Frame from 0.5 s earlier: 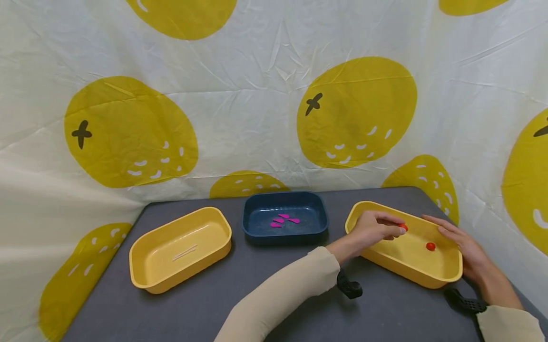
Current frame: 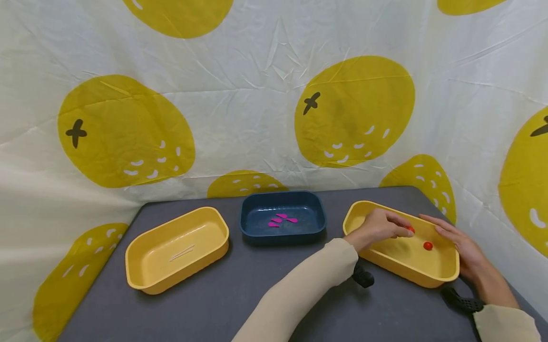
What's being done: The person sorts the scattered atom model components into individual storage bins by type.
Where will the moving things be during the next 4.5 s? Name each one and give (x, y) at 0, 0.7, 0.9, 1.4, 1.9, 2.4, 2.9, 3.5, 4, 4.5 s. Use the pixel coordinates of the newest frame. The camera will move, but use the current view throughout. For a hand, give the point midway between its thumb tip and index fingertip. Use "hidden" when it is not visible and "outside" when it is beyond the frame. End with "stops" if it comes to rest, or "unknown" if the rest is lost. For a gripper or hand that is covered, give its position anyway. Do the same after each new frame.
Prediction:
red atom model ball: (410, 231) (404, 241) (401, 242) (402, 242) (415, 240) stops
left hand: (420, 232) (413, 244) (411, 245) (412, 245) (409, 240) (408, 231) (408, 228) (376, 218) (337, 225) (304, 243)

